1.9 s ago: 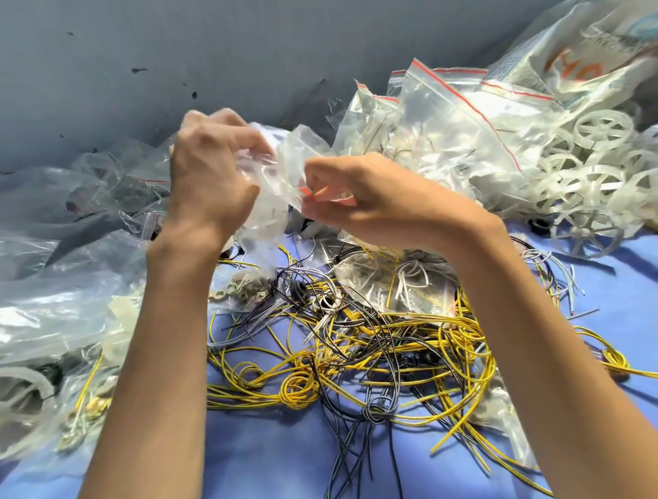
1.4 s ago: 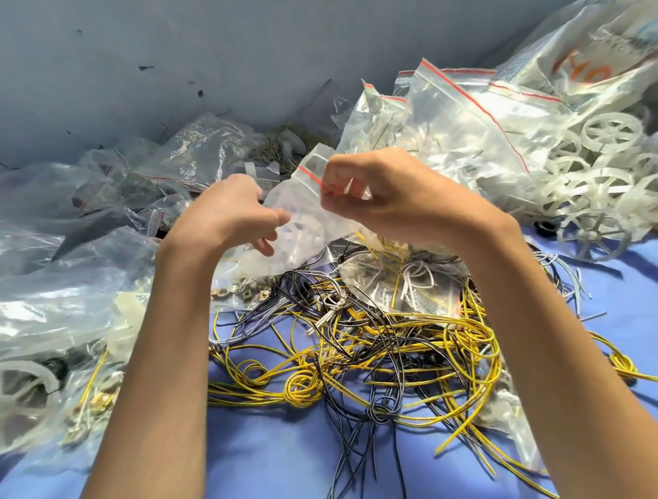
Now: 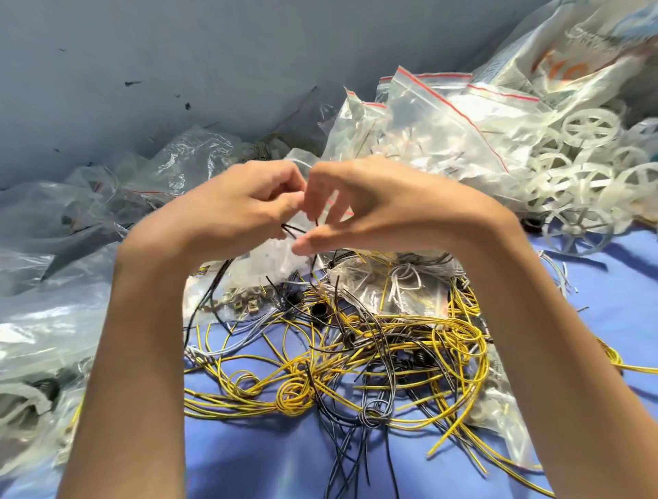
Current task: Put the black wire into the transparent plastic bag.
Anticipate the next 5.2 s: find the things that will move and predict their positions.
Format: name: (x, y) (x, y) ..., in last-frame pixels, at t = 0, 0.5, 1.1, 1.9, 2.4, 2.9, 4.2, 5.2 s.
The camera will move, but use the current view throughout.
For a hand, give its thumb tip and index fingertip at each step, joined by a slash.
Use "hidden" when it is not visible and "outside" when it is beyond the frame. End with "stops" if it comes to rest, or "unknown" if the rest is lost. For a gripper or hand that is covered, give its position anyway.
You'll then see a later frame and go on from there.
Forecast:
large clear zip bag: (272, 252) (280, 243) (292, 228) (292, 242) (297, 249) (290, 266) (287, 226) (284, 219)
white plastic wheel: (269, 262) (282, 244) (264, 271) (283, 254) hidden hidden (270, 257) hidden
black wire bundle: (288, 228) (317, 196) (328, 195) (335, 157) (333, 212) (327, 202) (295, 260) (280, 251)
left hand: (306, 194)/(311, 211) (320, 200)/(327, 167) (324, 206)/(333, 244) (340, 170)/(346, 181) (302, 222)/(332, 199) (298, 226)/(347, 183) (264, 180)/(274, 147) (257, 186)/(277, 150)
right hand: (291, 246)/(313, 218) (310, 201)/(304, 179) (347, 153)/(347, 181) (344, 162)/(315, 128) (345, 215)/(311, 208) (311, 212)/(329, 226) (323, 184)/(311, 197) (302, 300)/(300, 295)

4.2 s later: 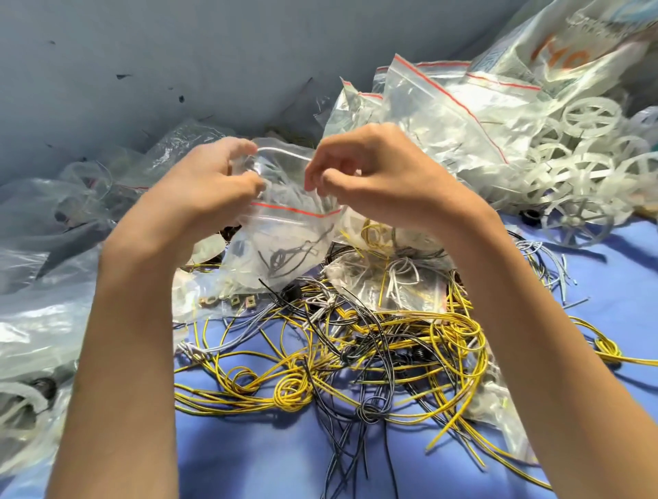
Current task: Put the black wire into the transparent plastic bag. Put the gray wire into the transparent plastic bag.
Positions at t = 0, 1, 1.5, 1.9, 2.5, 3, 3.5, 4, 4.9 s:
large clear zip bag: (283, 221) (279, 214) (282, 224) (282, 248) (285, 223) (288, 217) (287, 217) (281, 223) (308, 246)
black wire bundle: (290, 255) (277, 247) (282, 250) (284, 250) (285, 251) (283, 250) (282, 250) (276, 249) hidden
small black plastic part: (291, 292) (299, 298) (310, 222) (311, 192) hidden hidden hidden hidden hidden
gray wire bundle: (321, 301) (321, 301) (321, 301) (321, 301) (321, 301) (321, 301) (331, 303) (325, 253) (325, 193)
left hand: (258, 174)/(268, 140) (251, 180)/(271, 143) (290, 217)/(298, 170) (299, 240)/(310, 202) (262, 196)/(289, 172) (260, 182)/(278, 163) (262, 189)/(283, 166) (270, 200)/(307, 202) (349, 233)/(337, 239)
right hand: (318, 177)/(306, 191) (299, 296)/(297, 290) (303, 231)/(312, 227) (311, 201)/(301, 188) (315, 211)/(287, 209) (331, 313)/(294, 303) (332, 318)/(309, 312) (309, 250)/(319, 242) (321, 178)/(308, 179)

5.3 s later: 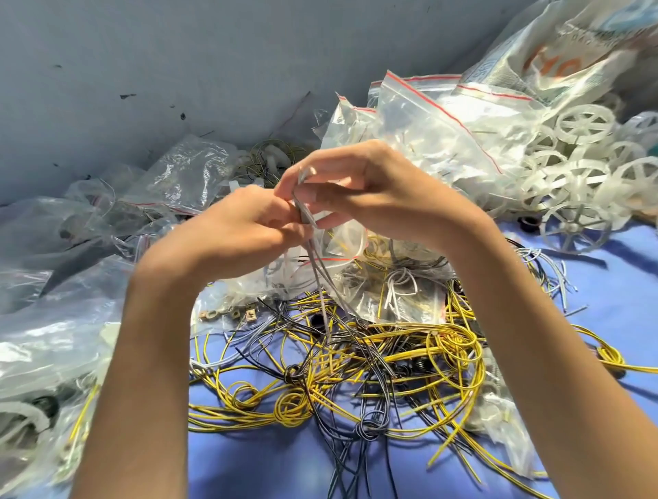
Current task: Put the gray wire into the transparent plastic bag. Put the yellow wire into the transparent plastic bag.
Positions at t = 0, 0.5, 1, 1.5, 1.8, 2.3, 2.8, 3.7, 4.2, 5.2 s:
large clear zip bag: (293, 262) (280, 262) (283, 247) (289, 269) (292, 268) (285, 257) (288, 228) (300, 214) (279, 253) (301, 266)
gray wire bundle: (307, 214) (313, 215) (321, 215) hidden hidden hidden hidden hidden hidden hidden
yellow wire bundle: (292, 407) (292, 407) (292, 407) (292, 407) (292, 407) (292, 407) (292, 407) (257, 301) (242, 232) (295, 169)
left hand: (321, 232)/(312, 244) (314, 201)/(307, 224) (291, 205)/(300, 188) (322, 243)/(344, 220) (305, 244)/(325, 225) (299, 220)/(320, 221) (240, 186)/(269, 190) (280, 205)/(301, 206) (276, 168)/(281, 207) (313, 205)/(317, 232)
right hand: (298, 192)/(277, 197) (290, 189)/(264, 197) (311, 206)/(294, 208) (292, 274)/(298, 254) (342, 292)/(302, 270) (319, 261)/(307, 265) (279, 359)/(274, 356) (274, 290)/(259, 295) (247, 222)/(254, 242) (304, 148)/(307, 168)

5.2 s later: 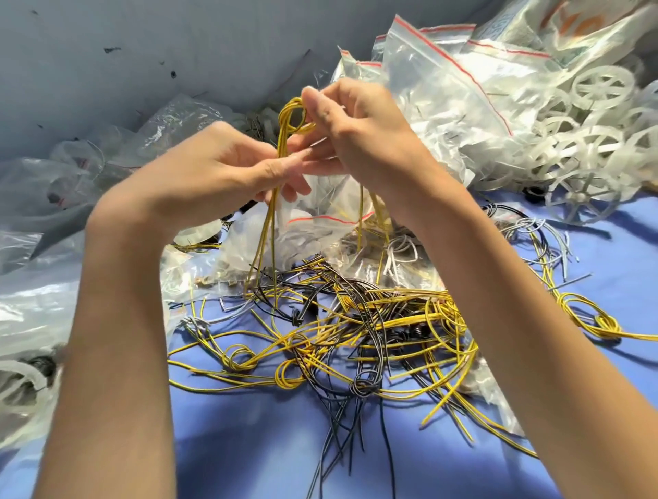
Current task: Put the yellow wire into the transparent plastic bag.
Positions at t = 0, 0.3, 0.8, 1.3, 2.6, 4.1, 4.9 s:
large clear zip bag: (298, 226) (293, 217) (290, 222) (282, 221) (277, 232) (276, 238) (274, 269)
black wire bundle: hidden hidden hidden hidden hidden (264, 267) (247, 282)
yellow wire bundle: (292, 118) (295, 102) (323, 67) (369, 82) hidden (222, 250) (222, 280)
left hand: (311, 160)/(315, 192) (297, 140)/(303, 164) (308, 148)/(323, 185) (316, 127)/(312, 191) (307, 165)/(350, 139) (253, 200)/(262, 195) (285, 130)/(291, 115)
right hand: (302, 98)/(306, 120) (279, 125)/(288, 158) (300, 89)/(305, 103) outside/(362, 15) (303, 201)/(316, 216) (277, 214)/(258, 226) (352, 255)/(361, 242)

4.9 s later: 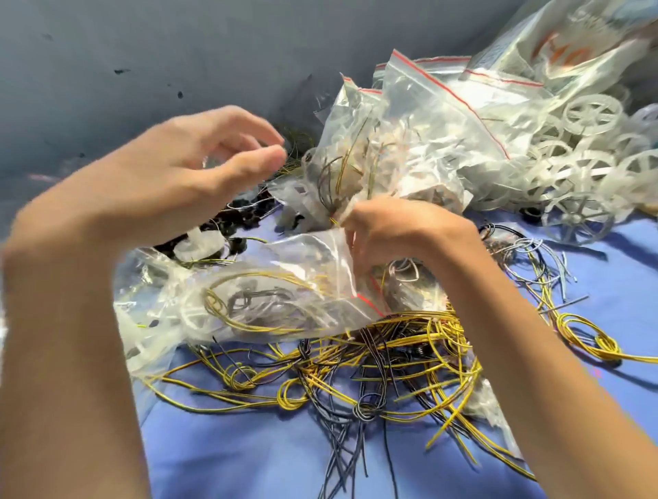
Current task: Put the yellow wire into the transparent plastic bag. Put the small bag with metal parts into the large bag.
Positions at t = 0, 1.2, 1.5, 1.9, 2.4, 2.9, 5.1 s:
large clear zip bag: (278, 288) (256, 291) (265, 293) (277, 309) stops
yellow wire bundle: (226, 298) (240, 299) (234, 304) (218, 310) stops
small zip bag with metal parts: (411, 288) (383, 260) (326, 207) (356, 211) (391, 215) (317, 102) (319, 199)
left hand: (295, 157)/(299, 142) (245, 238)/(281, 245) (271, 232)/(284, 249) (324, 212)/(317, 164) (334, 210)/(324, 201) (285, 110)/(298, 136) (308, 240)/(308, 233)
right hand: (355, 274)/(363, 261) (336, 205)/(346, 217) (336, 113)/(348, 130) (349, 90)/(336, 121) (341, 123)/(336, 137) (317, 224)/(304, 219) (351, 215)/(341, 218)

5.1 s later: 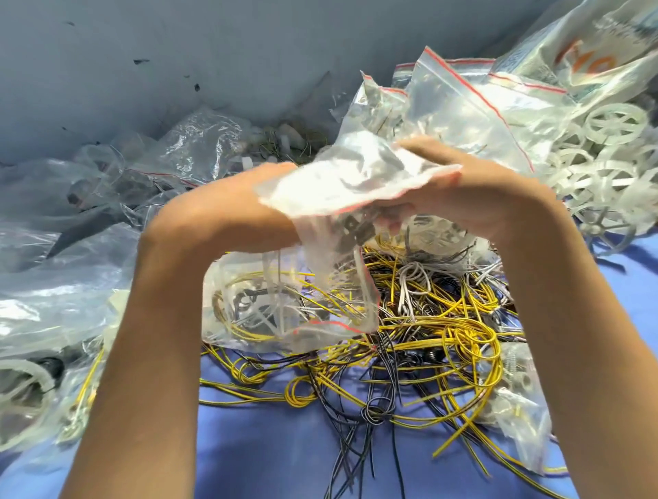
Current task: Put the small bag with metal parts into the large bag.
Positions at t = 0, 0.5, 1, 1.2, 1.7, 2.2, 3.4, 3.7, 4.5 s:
large clear zip bag: (283, 298) (283, 298) (283, 298) (260, 287) (255, 289) (274, 284) (276, 283) (283, 288) (286, 276)
black wire bundle: (250, 302) (250, 302) (250, 302) (257, 291) (255, 293) (261, 290) (267, 290) stops
yellow wire bundle: (228, 307) (228, 307) (228, 307) (235, 297) (233, 302) (242, 297) stops
small zip bag with metal parts: (344, 196) (337, 264) (344, 248) (324, 237) (304, 253) (322, 243) (327, 263) (345, 285) (315, 257)
left hand: (325, 237)/(324, 230) (338, 191)/(353, 190) (301, 216)/(365, 184) (279, 201)/(349, 178) (273, 186)/(345, 186) (310, 207)/(341, 162) (339, 194)/(367, 190) (373, 231)/(387, 217) (300, 213)/(337, 182)

